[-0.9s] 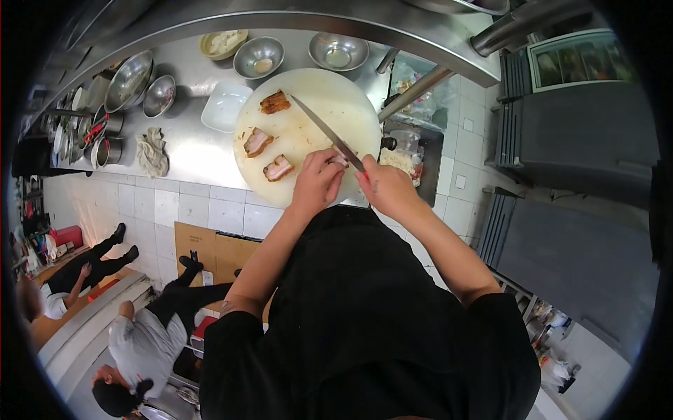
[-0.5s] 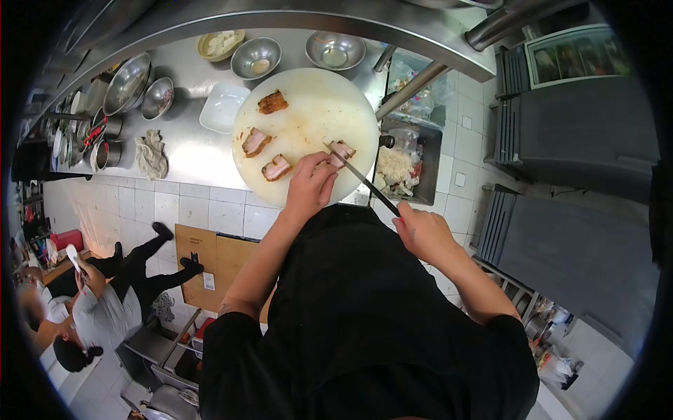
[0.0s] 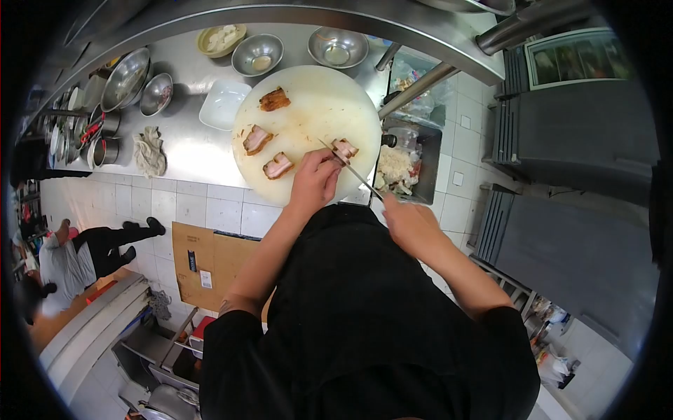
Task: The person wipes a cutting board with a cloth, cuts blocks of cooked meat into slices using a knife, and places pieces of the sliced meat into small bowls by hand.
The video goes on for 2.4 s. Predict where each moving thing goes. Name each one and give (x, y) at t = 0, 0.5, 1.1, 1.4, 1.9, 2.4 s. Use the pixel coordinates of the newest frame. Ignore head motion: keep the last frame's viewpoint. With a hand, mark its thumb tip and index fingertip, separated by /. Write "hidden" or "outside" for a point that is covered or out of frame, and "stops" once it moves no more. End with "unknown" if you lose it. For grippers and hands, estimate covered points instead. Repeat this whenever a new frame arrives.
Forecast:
long knife with red handle: (360, 177) (378, 142) (401, 166) (407, 168) (391, 175) (369, 175)
block of cooked pork belly: (342, 151) (343, 154) (348, 158) (348, 124) stops
block of cooked pork belly: (278, 166) (278, 166) (278, 166) (278, 166) (281, 163) (339, 162)
left hand: (336, 171)/(338, 166) (345, 170)/(336, 138) (328, 171)/(369, 138) (334, 132)/(375, 108) (286, 175)/(281, 145) (341, 178)/(340, 161)
right hand: (386, 212)/(391, 207) (392, 185)/(402, 180) (412, 205)/(422, 203) (415, 210)/(425, 207) (406, 213)/(415, 209) (399, 213)/(405, 207)

